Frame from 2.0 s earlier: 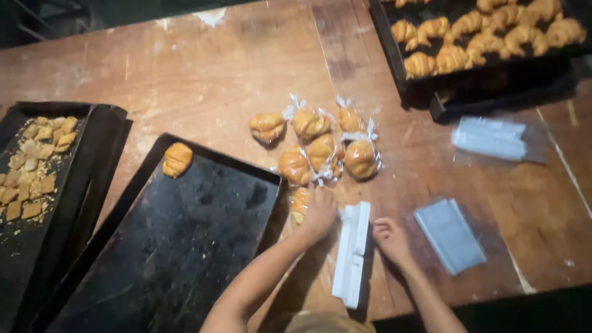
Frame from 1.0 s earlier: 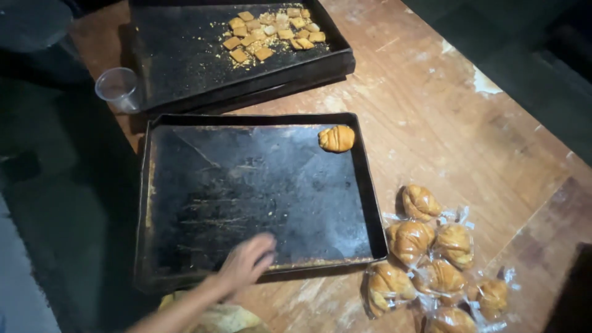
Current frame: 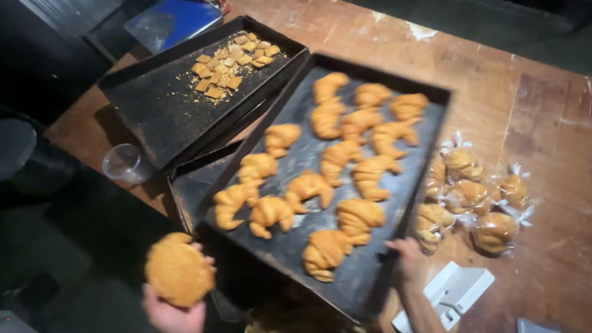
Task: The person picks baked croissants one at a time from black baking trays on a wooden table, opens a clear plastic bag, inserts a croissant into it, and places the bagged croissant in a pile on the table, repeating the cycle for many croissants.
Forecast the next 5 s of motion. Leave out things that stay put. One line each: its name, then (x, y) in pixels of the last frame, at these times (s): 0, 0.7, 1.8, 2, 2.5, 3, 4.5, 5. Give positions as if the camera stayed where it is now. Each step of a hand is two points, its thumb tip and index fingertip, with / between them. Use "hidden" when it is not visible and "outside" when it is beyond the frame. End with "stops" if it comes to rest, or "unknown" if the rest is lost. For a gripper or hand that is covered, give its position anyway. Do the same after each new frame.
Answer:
round golden croissant: (179, 270) outside (432, 304) outside outside outside outside outside
golden croissant: (408, 106) (422, 149) (470, 298) outside outside outside outside outside
golden croissant: (359, 218) (336, 248) stops
golden croissant: (373, 176) (355, 208) stops
left hand: (146, 283)/(176, 244) outside (447, 257)/(478, 278) (452, 303)/(483, 328) outside outside outside outside
right hand: (390, 249)/(389, 244) outside outside outside outside outside outside outside

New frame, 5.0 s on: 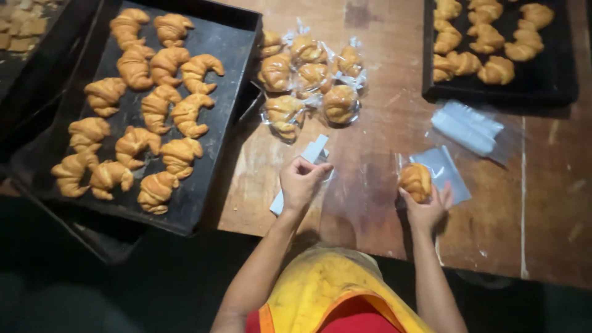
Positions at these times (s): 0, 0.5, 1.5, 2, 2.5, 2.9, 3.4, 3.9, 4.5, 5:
round golden croissant: (416, 183) (369, 205) (345, 186) (348, 197) (335, 208) (337, 224) (330, 214) (316, 207) (318, 208) (321, 206)
golden croissant: (415, 179) (368, 198) (344, 181) (346, 193) (334, 204) (336, 220) (329, 211) (315, 203) (318, 204) (321, 203)
clear plastic bag: (338, 185) (368, 194) (358, 193) (362, 210) (351, 214) (351, 227) (342, 219) (334, 214) stops
left hand: (328, 166)/(318, 172) (356, 194)/(362, 190) (374, 248)/(394, 243) (322, 210)/(314, 188) (313, 187)/(316, 178) (314, 206)/(313, 203) (298, 200)/(311, 188) (310, 223)/(309, 186) (318, 235)/(316, 189) (314, 218)/(317, 187)
right hand: (402, 187)/(422, 176) (382, 223)/(377, 203) (346, 200)/(352, 184) (357, 218)/(355, 198) (345, 230)/(351, 201) (351, 230)/(347, 217) (351, 229)/(339, 208) (327, 222)/(334, 200) (322, 232)/(336, 192) (334, 222)/(343, 195)

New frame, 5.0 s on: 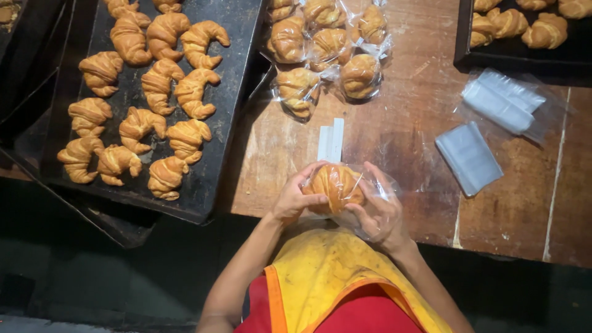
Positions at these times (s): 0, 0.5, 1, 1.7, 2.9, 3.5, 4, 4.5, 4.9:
round golden croissant: (335, 189) (337, 183) (323, 191) (322, 204) (299, 236) (299, 233) (302, 200) (291, 161) (291, 165)
golden croissant: (335, 185) (337, 179) (323, 188) (322, 202) (299, 236) (299, 233) (302, 200) (309, 149) (315, 108)
clear plastic bag: (350, 194) (346, 193) (332, 191) (325, 190) (311, 230) (306, 228) (305, 198) (293, 162) (292, 166)
left hand: (327, 202)/(330, 165) (312, 185)/(329, 155) (321, 215)/(320, 166) (334, 177)/(340, 163) (345, 222)/(328, 216) (338, 231)/(337, 223) (338, 188)/(339, 189) (323, 166)/(322, 162) (322, 165)/(320, 161)
right hand: (348, 206)/(359, 178) (357, 224)/(377, 168) (352, 188)/(350, 190) (332, 181)/(330, 177) (356, 199)/(356, 202) (348, 207)/(348, 210) (348, 184)/(346, 184) (340, 165)/(338, 173) (341, 168)/(337, 176)

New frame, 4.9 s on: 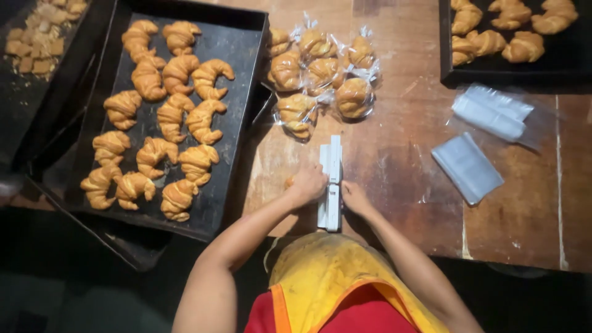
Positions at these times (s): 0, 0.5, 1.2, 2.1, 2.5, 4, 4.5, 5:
round golden croissant: (292, 182) (317, 80) (310, 119) stops
golden croissant: (312, 125) (317, 80) (310, 118) stops
golden croissant: (198, 163) (198, 163) (198, 163) (194, 153) (199, 138) (353, 155) (337, 185) (301, 185)
golden croissant: (204, 121) (204, 121) (204, 121) (204, 121) (196, 121) (348, 142) (324, 172) (293, 176)
clear plastic bag: (293, 183) (315, 76) (310, 118) stops
clear plastic bag: hidden hidden (357, 178) (198, 131) (200, 130) (273, 132) (251, 179) (272, 167)
left hand: (322, 181)/(320, 178) (298, 78)/(298, 58) (333, 180)/(340, 173) (178, 150)/(175, 146) (174, 143)/(179, 139) (269, 158)/(275, 160) (224, 151)/(219, 146) (262, 165)/(263, 154)
right hand: (341, 184)/(338, 192) (409, 170)/(418, 163) (415, 163)/(406, 158) (221, 124)/(199, 111) (215, 123)/(192, 103) (347, 168)/(354, 153) (347, 213)/(356, 179) (302, 201)/(308, 178)

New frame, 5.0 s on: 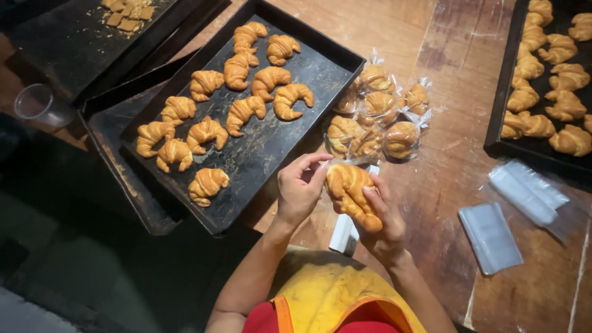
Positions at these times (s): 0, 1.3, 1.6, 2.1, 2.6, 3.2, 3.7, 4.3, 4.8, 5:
golden croissant: (353, 196) (357, 178) (328, 178) (342, 182) (332, 197) (350, 217) (328, 249) (336, 243) (314, 251) (307, 252)
golden croissant: (349, 185) (357, 174) (326, 174) (338, 178) (332, 195) (348, 215) (327, 249) (334, 243) (314, 251) (307, 252)
clear plastic bag: (335, 171) (347, 177) (330, 180) (347, 188) (347, 199) (357, 210) (330, 245) (339, 241) (326, 244) (312, 249)
left hand: (327, 166)/(330, 157) (366, 223)/(372, 211) (375, 217)/(379, 202) (368, 243)/(378, 239) (316, 181)/(335, 181) (327, 209)/(325, 177) (357, 236)/(359, 227) (365, 234)/(370, 200) (347, 242)/(347, 230) (341, 236)/(332, 238)
right hand: (350, 211)/(367, 189) (378, 185)/(362, 184) (371, 203)/(351, 193) (355, 198)/(353, 193) (417, 211)/(406, 194) (365, 201)/(364, 201) (345, 210)/(353, 188) (351, 231)/(332, 215) (370, 214)/(365, 211) (364, 237)/(363, 205)

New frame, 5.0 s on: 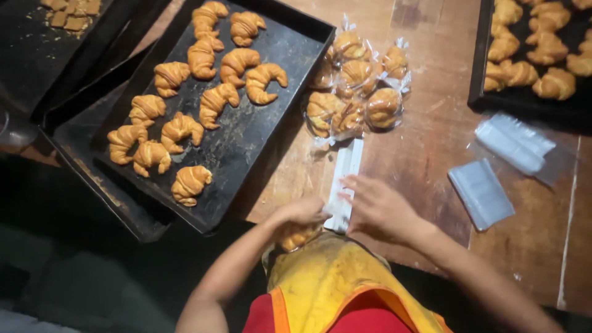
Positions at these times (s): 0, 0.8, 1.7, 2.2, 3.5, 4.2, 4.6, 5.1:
golden croissant: (298, 237) (307, 173) (308, 178) (353, 108) hidden hidden hidden hidden
golden croissant: (298, 237) (307, 173) (308, 178) (353, 108) hidden hidden hidden hidden
clear plastic bag: (302, 233) (311, 175) (310, 178) (353, 108) hidden hidden hidden hidden
clear plastic bag: hidden hidden hidden hidden (378, 183) (266, 184) (265, 181) (263, 219)
clear plastic bag: hidden hidden hidden hidden (377, 190) (334, 198) stops
left hand: (329, 217)/(321, 219) (338, 193)/(340, 186) (335, 195)/(335, 182) (335, 86)/(348, 80) (362, 195)/(373, 180) (264, 189)/(261, 172) (259, 192)/(249, 169) (268, 221)/(267, 208)
right hand: (348, 218)/(342, 186) (355, 191)/(355, 197) (350, 190)/(345, 191) (416, 216)/(415, 216) (382, 202)/(377, 197) (270, 197)/(261, 179) (272, 201)/(264, 190) (271, 216)/(267, 202)

